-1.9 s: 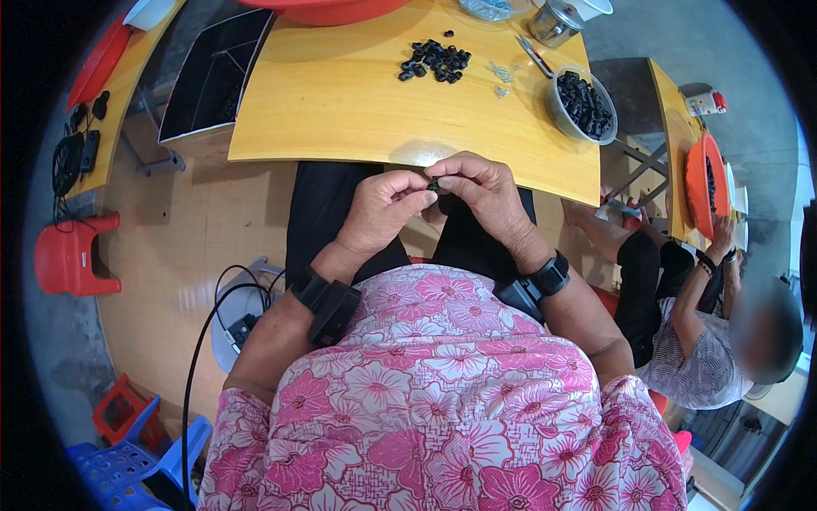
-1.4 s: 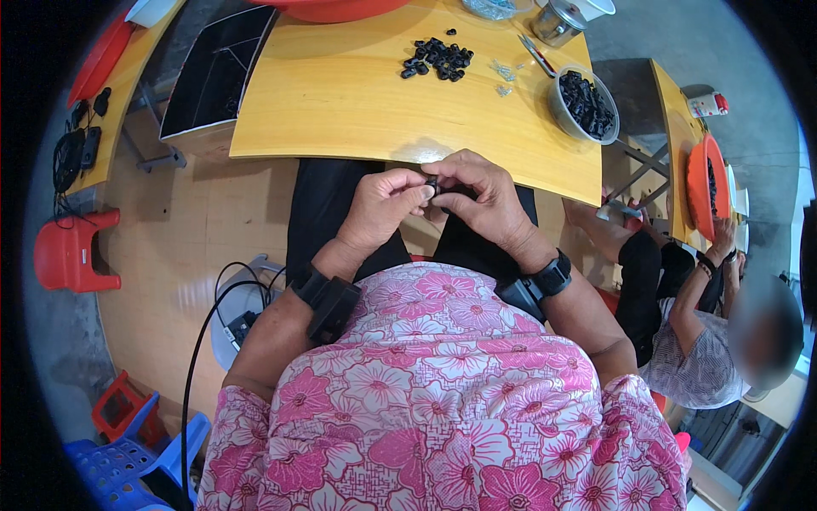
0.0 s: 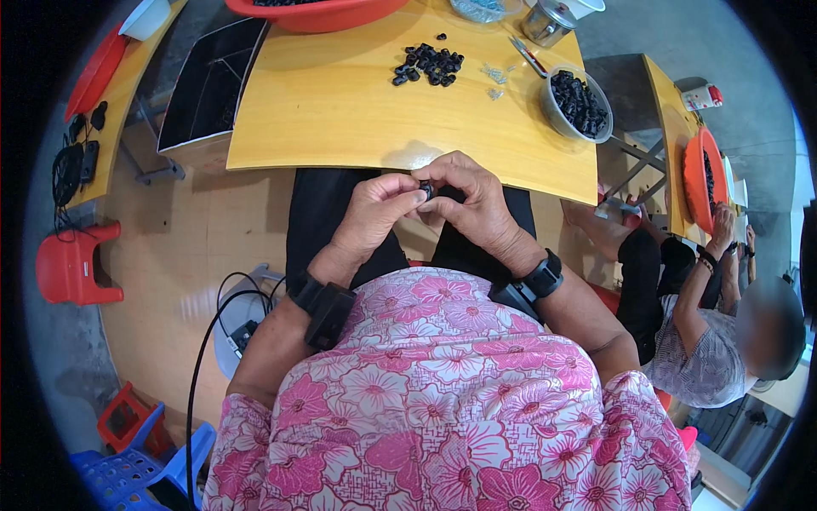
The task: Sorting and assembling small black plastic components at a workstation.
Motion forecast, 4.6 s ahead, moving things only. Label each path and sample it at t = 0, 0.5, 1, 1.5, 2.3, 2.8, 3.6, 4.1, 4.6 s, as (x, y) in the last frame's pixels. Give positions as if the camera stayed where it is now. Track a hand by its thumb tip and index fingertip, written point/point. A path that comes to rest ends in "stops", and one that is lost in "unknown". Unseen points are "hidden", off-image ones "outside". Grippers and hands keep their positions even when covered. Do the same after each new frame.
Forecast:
right hand: (425, 206)/(417, 177) (429, 209)/(420, 179) (439, 193)/(429, 178) (444, 188)/(433, 176) (441, 196)/(430, 182) (437, 195)/(425, 179) (434, 192)/(425, 184) (435, 190)/(428, 182) (425, 206)/(417, 178)

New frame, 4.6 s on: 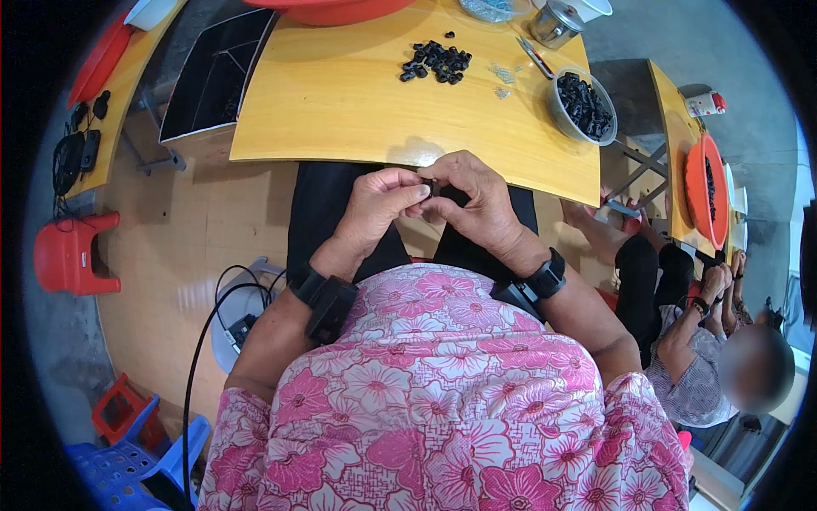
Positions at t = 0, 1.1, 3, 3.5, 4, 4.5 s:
left hand: (422, 188)/(425, 190) (412, 176)/(424, 182) (422, 186)/(428, 195) (424, 190)/(429, 199) (440, 210)/(441, 167) (440, 210)/(436, 166)

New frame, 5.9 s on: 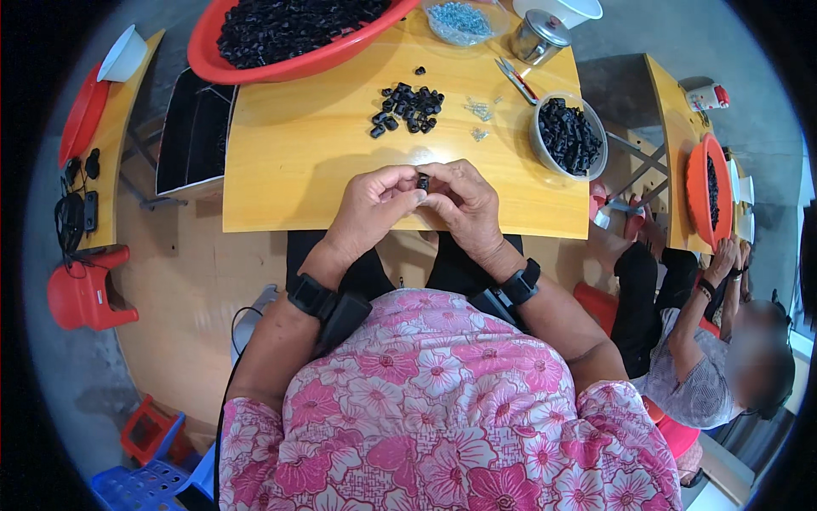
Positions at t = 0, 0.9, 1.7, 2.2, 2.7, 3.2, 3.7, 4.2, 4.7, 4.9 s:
black plastic component: (423, 183) (425, 186) (476, 182) (515, 161) hidden hidden hidden hidden hidden hidden
black plastic shell piece: (389, 123) (389, 123) (389, 123) (389, 123) (389, 123) (389, 123) (392, 125) (403, 147) (406, 157) (402, 167)
left hand: (418, 198)/(422, 187) (431, 202)/(429, 174) (415, 204)/(419, 165) (412, 205)/(418, 171) (406, 199)/(416, 172) (396, 185)/(397, 180) (399, 186)/(399, 180) (398, 182)/(394, 180) (396, 178)/(388, 165) (398, 180)/(395, 153)
right hand: (423, 200)/(423, 170) (425, 197)/(422, 173) (473, 199)/(475, 171) (506, 175)/(516, 153) (575, 146)/(585, 129) (449, 141)/(443, 128) (404, 134)/(399, 121) (416, 156)/(415, 138) (411, 163)/(413, 153) (408, 174)/(406, 162)

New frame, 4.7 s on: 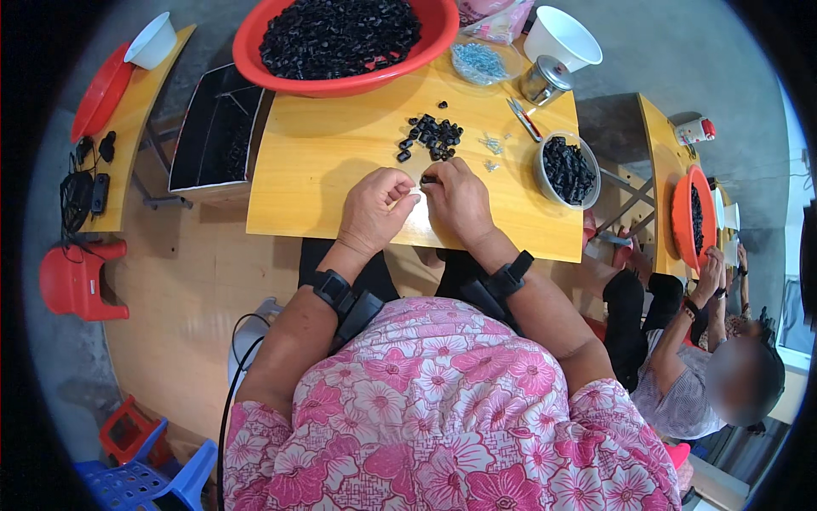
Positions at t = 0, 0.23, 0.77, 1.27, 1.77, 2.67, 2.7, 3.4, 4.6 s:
black plastic shell piece: (426, 180) (424, 188) (417, 191) (414, 191) (415, 189) (418, 192) (419, 193) hidden (419, 191)
right hand: (428, 186)/(431, 178) (427, 195)/(424, 184) (423, 195)/(416, 193) (434, 155)/(434, 151) (430, 148)/(430, 147) (437, 189)/(433, 180) (437, 189)/(432, 181) (422, 212)/(421, 200) (469, 184)/(467, 171)

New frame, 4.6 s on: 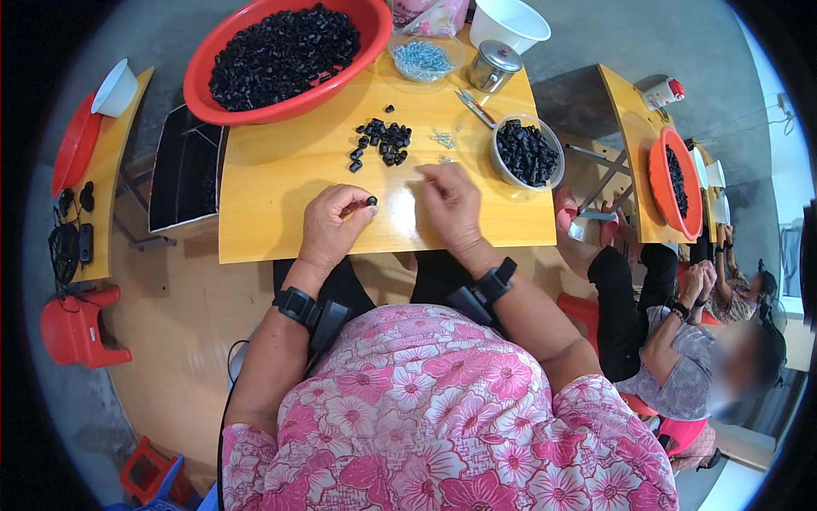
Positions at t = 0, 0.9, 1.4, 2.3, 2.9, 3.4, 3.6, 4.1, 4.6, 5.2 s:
small black plastic insert: hidden (400, 158) (413, 174) (413, 180) (384, 198) (380, 202) (379, 201) (380, 199) (383, 200) (379, 207)
left hand: (371, 211)/(364, 205) (372, 213)/(366, 209) (374, 211)/(367, 207) (374, 211)/(368, 206) (377, 214)/(368, 208) (377, 215)/(369, 208) (376, 213)/(368, 205) (377, 210)/(371, 206) (385, 221)/(374, 186) (382, 222)/(373, 191)
right hand: (424, 184)/(420, 171) (408, 164)/(405, 157) (419, 182)/(419, 175) (415, 178)/(405, 173) (388, 199)/(378, 192) (385, 203)/(377, 197) (386, 209)/(374, 194) (375, 219)/(376, 188) (382, 215)/(377, 185) (379, 218)/(373, 194)

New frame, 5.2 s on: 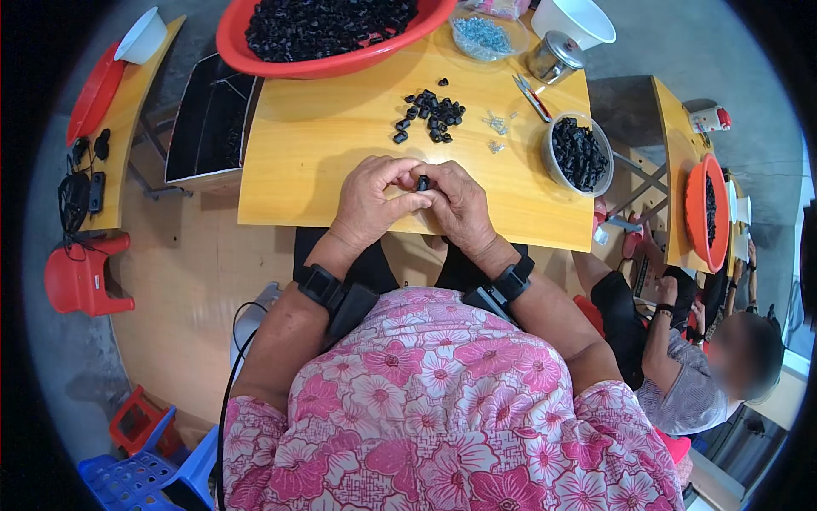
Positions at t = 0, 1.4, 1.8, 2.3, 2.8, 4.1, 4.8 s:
black plastic shell piece: (400, 137) (400, 137) (404, 145) (418, 183) stops
small metal spring: hidden hidden hidden hidden hidden (500, 143) (429, 182)
left hand: (423, 199)/(418, 165) (417, 198)/(408, 197) (419, 198)/(408, 197) (410, 180)/(408, 169) (413, 185)/(411, 176) (412, 194)/(408, 185) (418, 196)/(412, 187)
right hand: (420, 195)/(419, 169) (469, 151)/(461, 140) (413, 153)/(412, 144) (422, 193)/(422, 180) (424, 186)/(426, 177) (507, 151)/(508, 143) (435, 184)/(430, 181)

